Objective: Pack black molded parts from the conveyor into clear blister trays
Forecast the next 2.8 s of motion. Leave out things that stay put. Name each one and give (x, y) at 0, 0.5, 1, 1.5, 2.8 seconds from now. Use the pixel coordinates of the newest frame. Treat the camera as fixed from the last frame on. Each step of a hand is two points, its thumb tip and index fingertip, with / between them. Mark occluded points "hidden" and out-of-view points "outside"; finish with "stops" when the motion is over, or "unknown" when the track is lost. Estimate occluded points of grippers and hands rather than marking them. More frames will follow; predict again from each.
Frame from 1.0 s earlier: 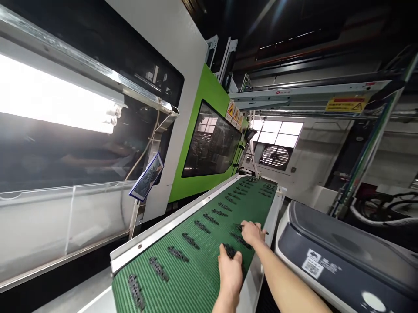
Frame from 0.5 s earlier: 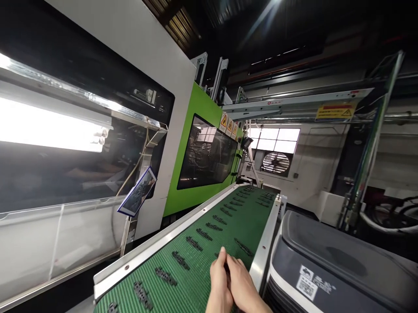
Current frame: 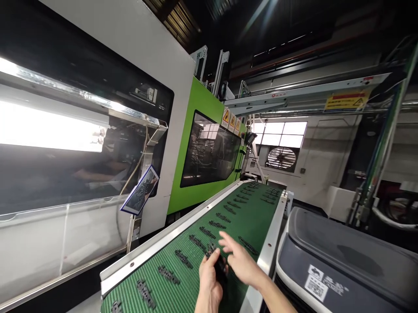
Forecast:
bunch of black molded parts: (217, 263) (208, 270) (183, 276) (157, 281) hidden
left hand: (219, 248)/(216, 252) (211, 252)/(207, 257) unknown
right hand: (234, 253)/(224, 231) (238, 249)/(234, 251) (229, 206)/(234, 203) (225, 212)/(226, 212) unknown

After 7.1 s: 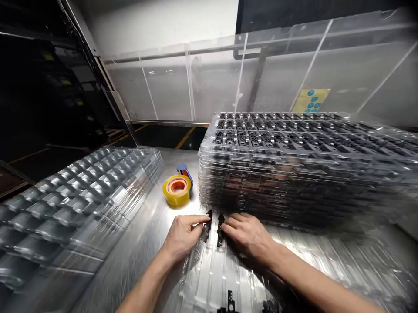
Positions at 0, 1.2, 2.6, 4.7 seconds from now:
bunch of black molded parts: (268, 308) outside outside outside
black molded part: (208, 224) (210, 225) (212, 232) (212, 232)
black molded part: hidden hidden (213, 244) (229, 226)
black molded part: hidden hidden (241, 237) (248, 247)
left hand: (200, 226)/(211, 219) (212, 249)/(218, 239) (215, 244)/(214, 239) (217, 251)/(234, 234)
right hand: (227, 231)/(226, 233) outside (240, 251)/(244, 258) outside

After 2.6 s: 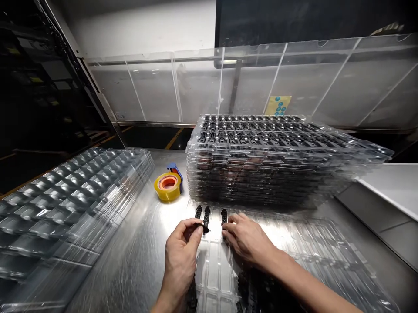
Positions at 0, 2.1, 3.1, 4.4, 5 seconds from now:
bunch of black molded parts: (261, 294) (275, 310) (268, 306) stops
black molded part: (201, 227) (217, 215) hidden (216, 222) (216, 222)
black molded part: hidden hidden (295, 266) (244, 224) (248, 227)
black molded part: hidden hidden hidden (193, 284) (257, 248)
left hand: (202, 226)/(202, 223) (205, 234)/(219, 220) (227, 215)/(233, 210) (181, 276)/(196, 282) (269, 249)/(258, 259)
right hand: (224, 231)/(227, 237) outside/(302, 304) (315, 276)/(300, 262) (247, 232)/(240, 229) (271, 273)/(261, 264)

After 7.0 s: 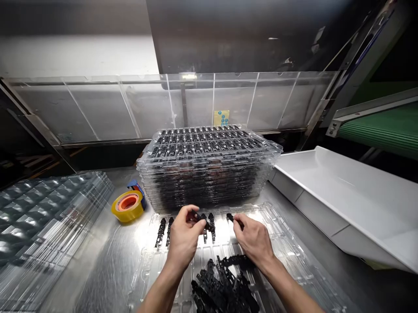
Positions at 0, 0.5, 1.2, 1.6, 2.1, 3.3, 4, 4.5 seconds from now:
black molded part: (198, 218) (216, 215) (223, 225) (224, 220) stops
black molded part: hidden hidden hidden (231, 260) (234, 235) (238, 218) (237, 222) (238, 215)
black molded part: hidden hidden hidden (249, 261) (251, 217) (245, 222) stops
left hand: (205, 219)/(200, 208) (219, 216)/(216, 217) (221, 226)/(223, 222) (226, 255)/(229, 253) (224, 232)/(230, 235) (234, 218)/(243, 204) (239, 224)/(241, 221) (220, 288)/(226, 287)
right hand: (236, 220)/(232, 222) (235, 230)/(230, 227) (232, 226)/(225, 221) (251, 258)/(247, 252) (257, 221)/(255, 221) (246, 222)/(243, 220) (246, 221)/(242, 217) (248, 302)/(243, 288)

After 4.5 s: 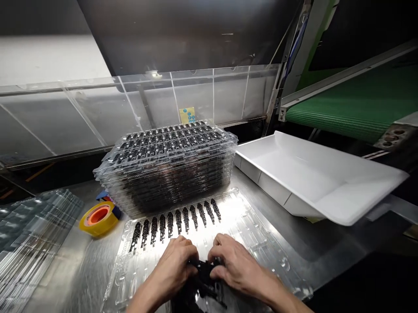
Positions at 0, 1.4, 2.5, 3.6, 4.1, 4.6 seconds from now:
bunch of black molded parts: (196, 287) (196, 287) (196, 287) (196, 287) (196, 287) (203, 280)
black molded part: (195, 263) (213, 205) (212, 206) (222, 196) (220, 202) (220, 202)
black molded part: (212, 265) (227, 202) (224, 198) (227, 200) stops
left hand: (192, 272)/(198, 269) (208, 195)/(210, 202) (214, 205)/(211, 205) (228, 203)/(230, 202) (185, 222)/(188, 216) outside
right hand: (216, 276)/(212, 266) (226, 199)/(219, 192) (227, 202)/(222, 204) (236, 198)/(231, 196) (246, 207)/(240, 205) (190, 303)/(180, 268)

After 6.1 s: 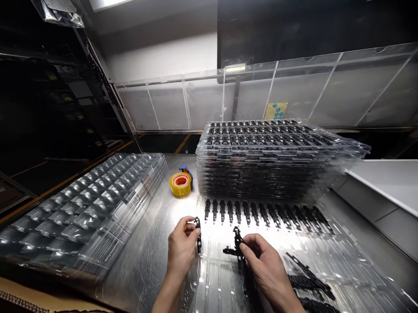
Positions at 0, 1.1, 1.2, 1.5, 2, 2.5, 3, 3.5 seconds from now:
black molded part: (198, 234) (201, 241) (204, 243) (205, 245) hidden hidden hidden (207, 238)
black molded part: hidden (206, 239) (207, 236) (210, 238) (215, 241) (215, 236) stops
black molded part: (238, 244) (248, 244) (247, 244) (250, 247) (250, 248) (248, 246) (247, 245) (243, 243)
left hand: (199, 229)/(196, 222) (201, 225)/(206, 230) (205, 224)/(211, 228) (214, 225)/(222, 225) (213, 234)/(219, 220) (211, 246)/(216, 239) (211, 245)/(214, 232) (241, 255)/(240, 245)
right hand: (240, 243)/(242, 248) (250, 239)/(251, 242) (249, 240)/(251, 243) (251, 243)/(253, 246) (252, 245)/(252, 248) (250, 242)/(250, 245) (249, 241)/(250, 244) (247, 243)/(246, 245)

